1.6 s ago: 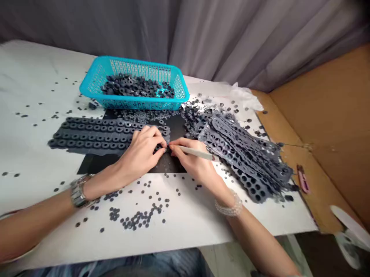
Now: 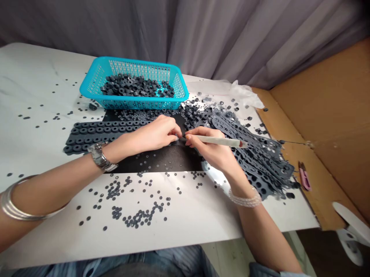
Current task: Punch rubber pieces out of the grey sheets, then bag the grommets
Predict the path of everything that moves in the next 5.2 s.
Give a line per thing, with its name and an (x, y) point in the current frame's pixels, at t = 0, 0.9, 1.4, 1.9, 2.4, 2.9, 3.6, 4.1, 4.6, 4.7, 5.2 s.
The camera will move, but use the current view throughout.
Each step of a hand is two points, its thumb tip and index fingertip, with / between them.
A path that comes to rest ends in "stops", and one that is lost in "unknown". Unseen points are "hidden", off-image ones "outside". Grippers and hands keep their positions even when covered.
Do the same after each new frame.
white tape-wrapped pick tool: (215, 141) (204, 148) (205, 149) (204, 148) (222, 146) (208, 156) (213, 154) (213, 152) (224, 142) (220, 142) (205, 142)
grey rubber grommet sheet: (123, 132) (117, 130) (117, 130) (112, 130) (112, 130) (112, 130) (112, 130) (112, 130) (112, 130) (112, 132) (120, 135)
left hand: (177, 136)/(182, 139) (178, 138)/(182, 143) (176, 138)/(175, 144) (179, 122)/(180, 127) (178, 128)/(178, 133) (180, 129)/(186, 129) (177, 132)/(181, 122) (177, 131)/(184, 120) (170, 125)/(171, 129) (167, 134)/(170, 136) (169, 140)/(172, 140)
right hand: (189, 136)/(185, 140) (181, 146)/(174, 145) (180, 145)/(175, 146) (181, 145)/(176, 146) (194, 126)/(190, 124) (187, 133)/(181, 128) (191, 128)/(184, 126) (192, 127)/(185, 126) (203, 119)/(192, 116) (194, 125)/(189, 123) (180, 136)/(180, 145)

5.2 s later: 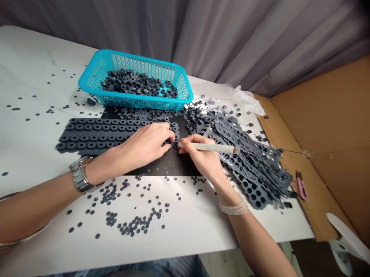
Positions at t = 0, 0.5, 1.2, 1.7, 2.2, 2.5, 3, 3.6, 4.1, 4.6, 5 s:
white tape-wrapped pick tool: (208, 147) (205, 149) (202, 152) (224, 147) (209, 150) (203, 151) (196, 160) (208, 151) (222, 150) (203, 155) (197, 156)
grey rubber grommet sheet: (119, 135) (119, 135) (123, 135) (123, 135) (123, 135) (123, 134) (123, 136) (128, 137) (128, 137) (128, 137) (125, 135)
small grey rubber grommet: hidden hidden (174, 133) (167, 120) (151, 129) hidden hidden hidden hidden hidden hidden
small grey rubber grommet: hidden hidden hidden hidden hidden hidden hidden (162, 117) (166, 124) hidden hidden
left hand: (170, 142)/(173, 142) (170, 143)/(172, 142) (175, 131)/(174, 132) (167, 121)/(170, 119) (161, 119)/(164, 124) (166, 142)/(170, 140) (167, 147)/(169, 149) (163, 115)/(162, 116) (165, 123)/(172, 119) (161, 130)/(171, 130) (164, 144)/(166, 146)
right hand: (183, 139)/(182, 148) (181, 140)/(180, 151) (180, 141)/(180, 152) (196, 132)/(193, 141) (181, 139)/(180, 149) (177, 141)/(177, 150) (175, 143)/(175, 153) (183, 137)/(180, 147) (193, 133)/(189, 141) (175, 142)/(175, 150) (173, 143)/(173, 152)

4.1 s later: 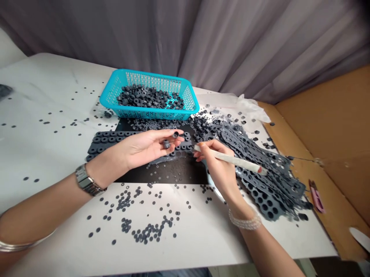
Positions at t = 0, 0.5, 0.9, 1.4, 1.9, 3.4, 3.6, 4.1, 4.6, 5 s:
white tape-wrapped pick tool: (230, 159) (211, 163) (206, 165) (201, 168) (207, 166) (212, 160) (209, 160) (208, 161) (207, 164) (217, 161)
grey rubber grommet sheet: (140, 145) (140, 145) (138, 145) (137, 145) (139, 145) (141, 145) (141, 147) (143, 146) (144, 145) (148, 145)
left hand: (175, 133)/(181, 130) (171, 140)/(180, 139) (173, 153)/(174, 154) (169, 152)/(170, 155) (172, 154)/(173, 154) (172, 156)/(172, 152) (167, 161)/(169, 162) (165, 163)/(170, 166) (172, 159)/(172, 166) (171, 150)/(171, 157)
right hand: (201, 143)/(197, 149) (184, 151)/(184, 159) (182, 152)/(182, 161) (180, 154)/(180, 162) (183, 152)/(182, 161) (186, 154)/(183, 158) (186, 154)/(182, 159) (182, 155)/(177, 157) (182, 156)/(176, 158) (187, 151)/(183, 154)

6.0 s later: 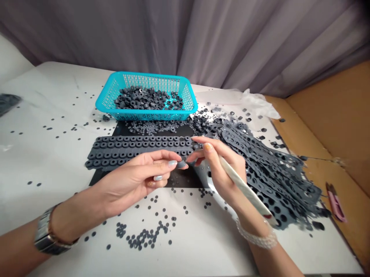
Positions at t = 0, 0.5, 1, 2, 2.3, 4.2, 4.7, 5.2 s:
white tape-wrapped pick tool: (243, 187) (230, 193) (223, 191) (205, 167) (200, 169) (217, 177) (199, 168) (197, 172)
small grey rubber grommet: (182, 164) (179, 165) (174, 167) hidden hidden hidden hidden hidden
left hand: (173, 165)/(177, 159) (176, 162)/(178, 164) (174, 157)/(180, 166) (165, 162)/(168, 161) (165, 161)/(168, 164) (155, 66)/(161, 70) (159, 160)/(161, 160) (159, 159)/(160, 161)
right hand: (205, 145)/(192, 140) (188, 168)/(179, 167) (181, 170)/(175, 166) (174, 157)/(174, 167) (173, 158)/(173, 168) (183, 158)/(180, 166) (170, 157)/(170, 166) (168, 158)/(168, 167)

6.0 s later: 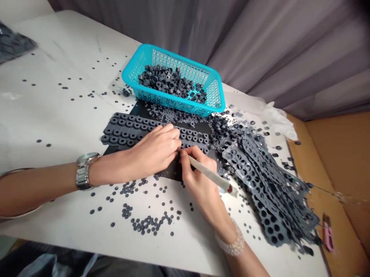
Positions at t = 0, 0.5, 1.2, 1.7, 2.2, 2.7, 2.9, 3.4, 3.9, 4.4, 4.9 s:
white tape-wrapped pick tool: (208, 172) (222, 170) (232, 171) (212, 170) (207, 177) (196, 183) (205, 175) (209, 171) (205, 168) (235, 173) (246, 167)
grey rubber grommet sheet: (154, 132) (161, 138) (161, 138) (156, 135) (157, 135) (156, 135) (156, 135) (156, 135) (162, 137) stops
small grey rubber grommet: hidden (177, 135) (179, 144) hidden hidden hidden hidden hidden hidden hidden hidden
left hand: (176, 149)/(173, 155) (177, 135)/(180, 133) (177, 143)/(182, 144) (171, 148)/(173, 149) (171, 150)/(169, 154) (170, 148)/(170, 154) (170, 149)/(169, 154) (168, 150)/(167, 157) (161, 143)/(161, 144) (162, 144)/(171, 137) (163, 138)/(169, 142)
right hand: (185, 153)/(182, 162) (191, 149)/(187, 160) (199, 148)/(197, 161) (183, 153)/(179, 160) (181, 154)/(178, 162) (180, 154)/(175, 161) (182, 154)/(177, 162) (180, 153)/(176, 158) (180, 152)/(177, 159) (201, 148)/(195, 157) (205, 141)/(199, 146)

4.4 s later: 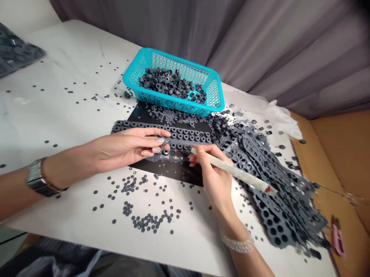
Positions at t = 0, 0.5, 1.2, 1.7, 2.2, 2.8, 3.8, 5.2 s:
white tape-wrapped pick tool: (233, 171) (244, 165) (214, 166) (204, 169) (196, 176) (224, 167) (215, 169) (198, 188)
small grey rubber grommet: hidden hidden hidden hidden hidden (160, 131) (155, 140) hidden
left hand: (161, 143)/(171, 136) (162, 137)/(167, 141) (155, 142)/(168, 140) (165, 151)/(168, 150) (166, 150)/(164, 156) (155, 134)/(162, 127) (158, 135)/(166, 132) outside/(177, 29)
right hand: (199, 147)/(193, 156) (203, 139)/(197, 145) (182, 147)/(180, 157) (176, 151)/(173, 159) (173, 154)/(169, 160) (189, 145)/(185, 154) (180, 149)/(178, 161) (186, 147)/(177, 141)

